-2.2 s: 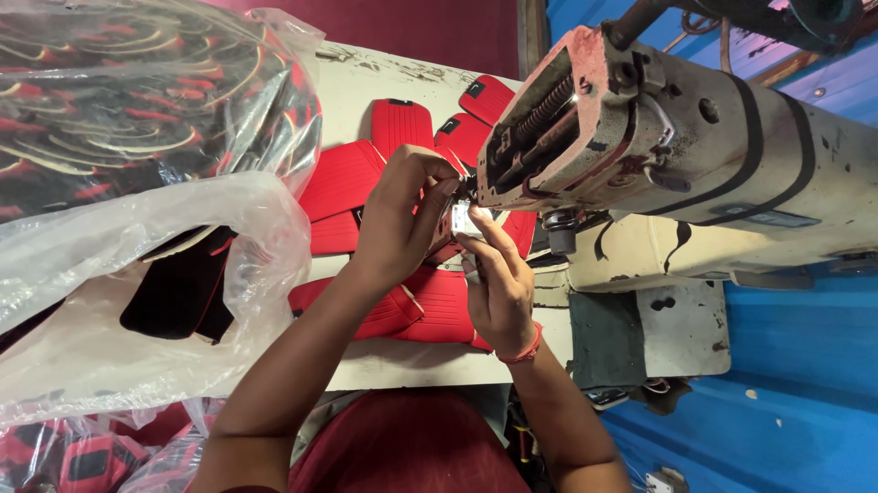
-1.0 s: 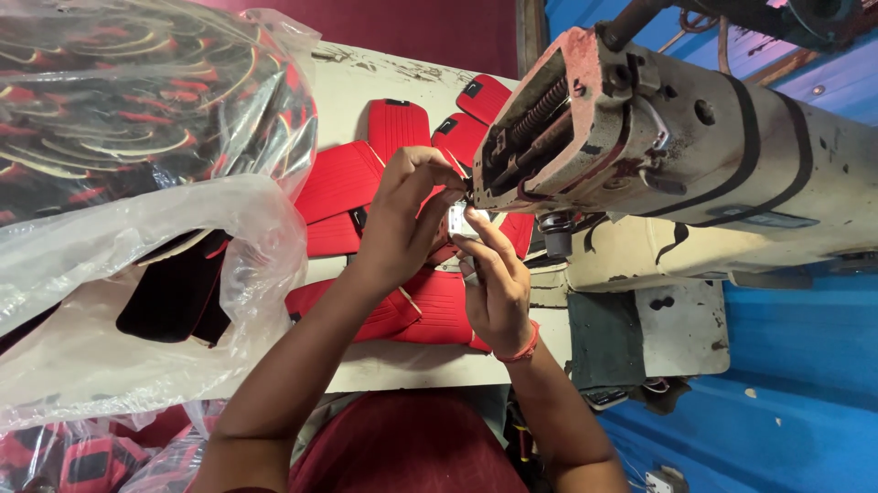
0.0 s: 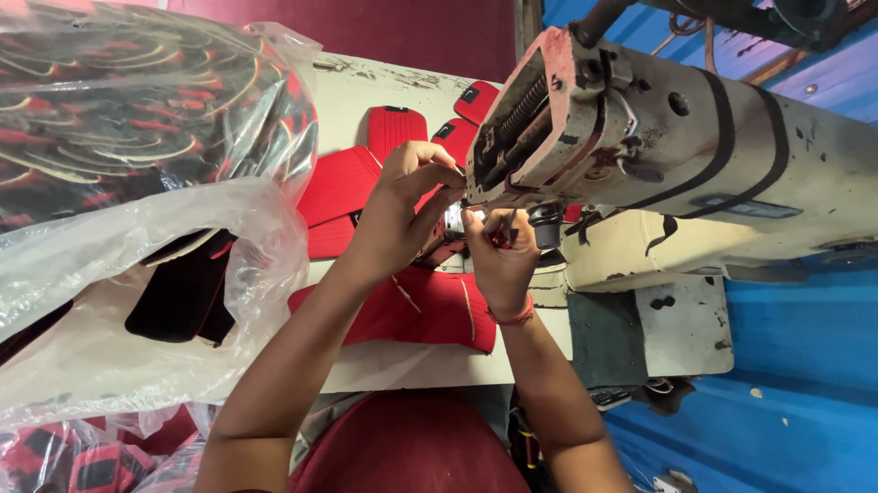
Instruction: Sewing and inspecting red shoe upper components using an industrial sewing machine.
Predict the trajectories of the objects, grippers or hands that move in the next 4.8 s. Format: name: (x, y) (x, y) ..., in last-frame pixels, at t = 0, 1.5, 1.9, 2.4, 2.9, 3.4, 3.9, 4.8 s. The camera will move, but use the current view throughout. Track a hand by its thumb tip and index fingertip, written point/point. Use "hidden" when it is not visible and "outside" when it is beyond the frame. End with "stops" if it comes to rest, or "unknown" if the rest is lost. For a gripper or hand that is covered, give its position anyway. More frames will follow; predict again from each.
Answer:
thin metal pick tool: (501, 236) (505, 237) (499, 241) (482, 232) (498, 315) (490, 343) (485, 326) (496, 247)
left hand: (457, 197)/(459, 186) (443, 216)/(435, 193) (442, 215)/(435, 194) (447, 222)/(441, 208) (453, 353)/(464, 347) (440, 322)/(441, 319) (435, 223)/(433, 228) (439, 223)/(438, 226)
right hand: (470, 216)/(489, 229) (477, 214)/(488, 222) (473, 215)/(490, 224) (464, 217)/(474, 210) (470, 278)/(472, 260) (453, 330)/(461, 320) (463, 296)/(463, 286) (473, 226)/(476, 219)

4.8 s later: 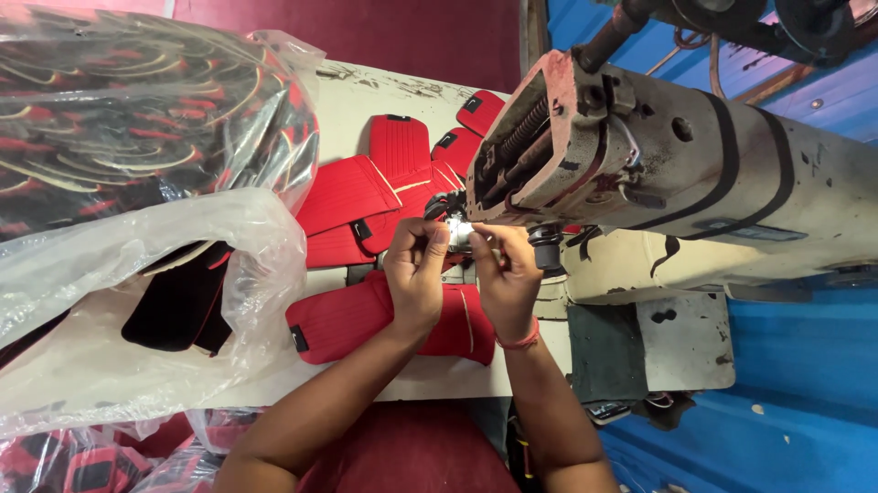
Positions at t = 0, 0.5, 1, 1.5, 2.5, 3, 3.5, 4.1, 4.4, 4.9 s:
red-handled thread snips: hidden hidden hidden hidden (565, 228) (556, 253) (562, 259) (552, 283) (545, 301) (558, 307)
thin metal pick tool: (501, 256) (491, 254) (551, 282) (518, 317) (518, 317) (518, 317) (518, 317) (518, 317) (518, 317) hidden
silver bobbin cover plate: (462, 234) (462, 234) (462, 234) (471, 229) (501, 244) stops
left hand: (443, 231)/(442, 233) (444, 231)/(442, 234) (435, 234)/(434, 235) (448, 275)/(439, 236) (452, 323)/(454, 303) (447, 315)/(448, 304) (464, 256)/(465, 239) (449, 254)/(460, 236) (467, 275)/(462, 252) (465, 324)/(466, 301)
right hand: (477, 234)/(481, 227) (465, 234)/(471, 223) (499, 270)/(493, 262) (500, 226)/(496, 233) (521, 262)/(522, 249) (548, 243)/(550, 236) (539, 244)/(546, 237) (561, 285)/(566, 279) (550, 303)/(553, 297) (486, 328)/(495, 310)

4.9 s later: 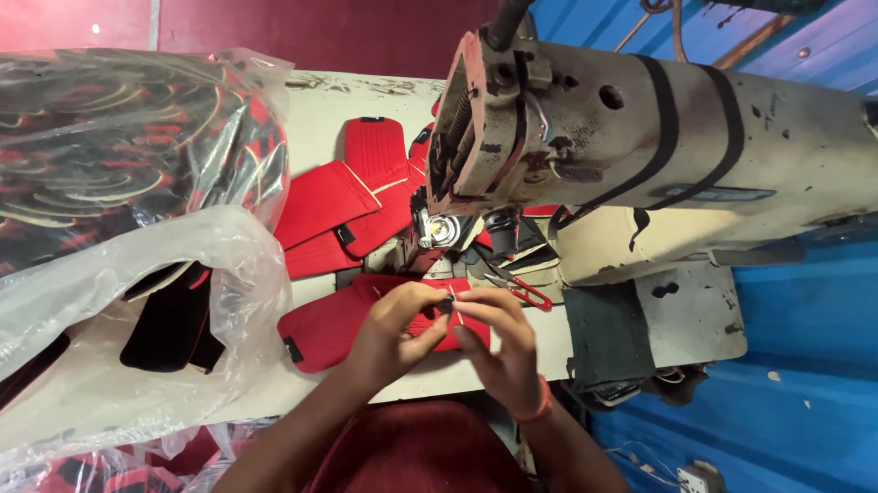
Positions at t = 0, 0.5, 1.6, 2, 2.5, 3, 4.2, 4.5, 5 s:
small metal bobbin with black thread: (444, 305) (447, 304) (450, 298) (464, 295) (459, 298) (460, 302) (461, 301) (456, 305) (450, 304)
left hand: (443, 318)/(440, 295) (435, 311)/(450, 290) (448, 303)/(442, 293) (431, 289)/(430, 296) (421, 296)/(425, 306) (417, 290)/(436, 299) (420, 287)/(440, 295) (416, 288)/(427, 300) (440, 306)/(442, 313)
right hand: (464, 319)/(468, 300) (450, 318)/(453, 294) (450, 310)/(455, 284) (460, 308)/(464, 284) (460, 312)/(463, 286) (463, 317)/(461, 292) stops

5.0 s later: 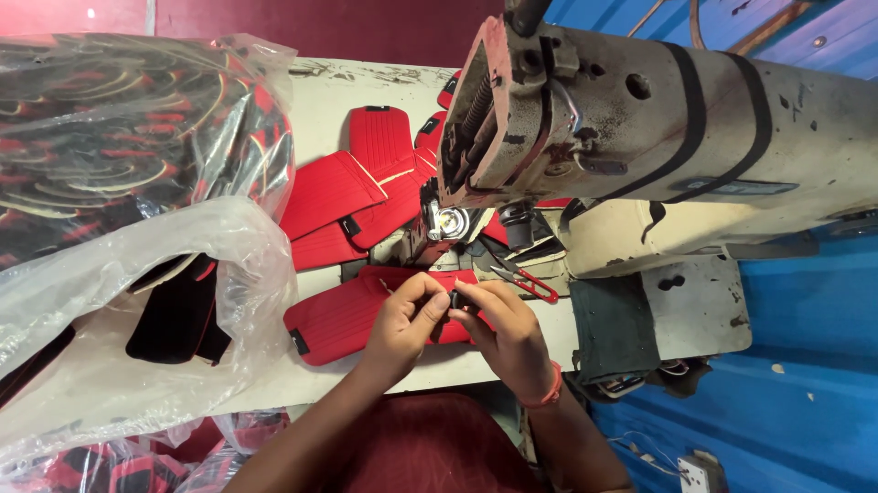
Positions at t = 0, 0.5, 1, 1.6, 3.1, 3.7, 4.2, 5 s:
small metal bobbin with black thread: (456, 299) (471, 301) (476, 292) (469, 294) (480, 294) (467, 275) (454, 234) (444, 231)
left hand: (446, 301)/(447, 307) (442, 301)/(439, 311) (314, 257)/(328, 273) (363, 281)/(370, 279) (264, 260)/(284, 271) (436, 320)/(446, 315) (405, 361)/(415, 366) (355, 370)/(373, 378)
right hand: (457, 312)/(462, 283) (469, 317)/(466, 293) (479, 304)/(478, 278) (472, 307)/(470, 283) (481, 305)/(481, 284) (468, 290)/(471, 264) (458, 247)/(461, 226) (461, 240)/(465, 219)

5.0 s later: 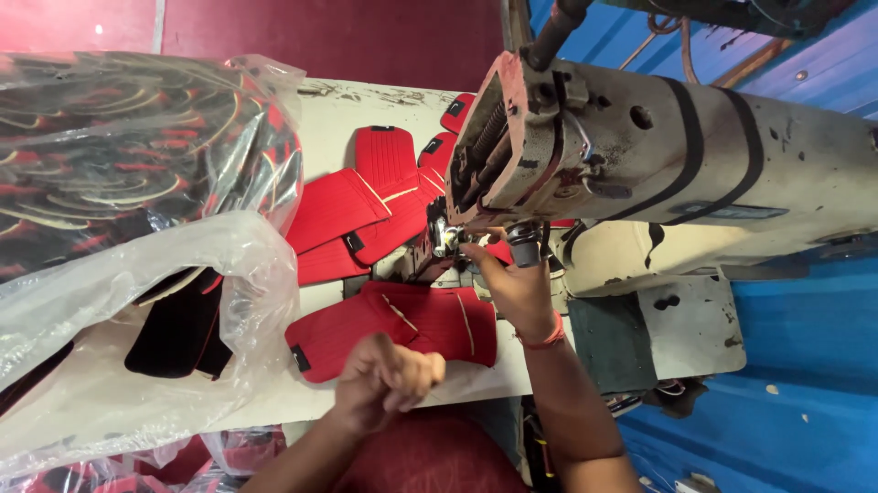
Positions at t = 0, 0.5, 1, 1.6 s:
left hand: (368, 371)/(384, 380) (477, 374)/(488, 379) (446, 306)/(443, 285) (441, 246)/(414, 268)
right hand: (470, 247)/(475, 227) (467, 269)/(468, 274) (517, 304)/(503, 308) (463, 303)/(483, 317)

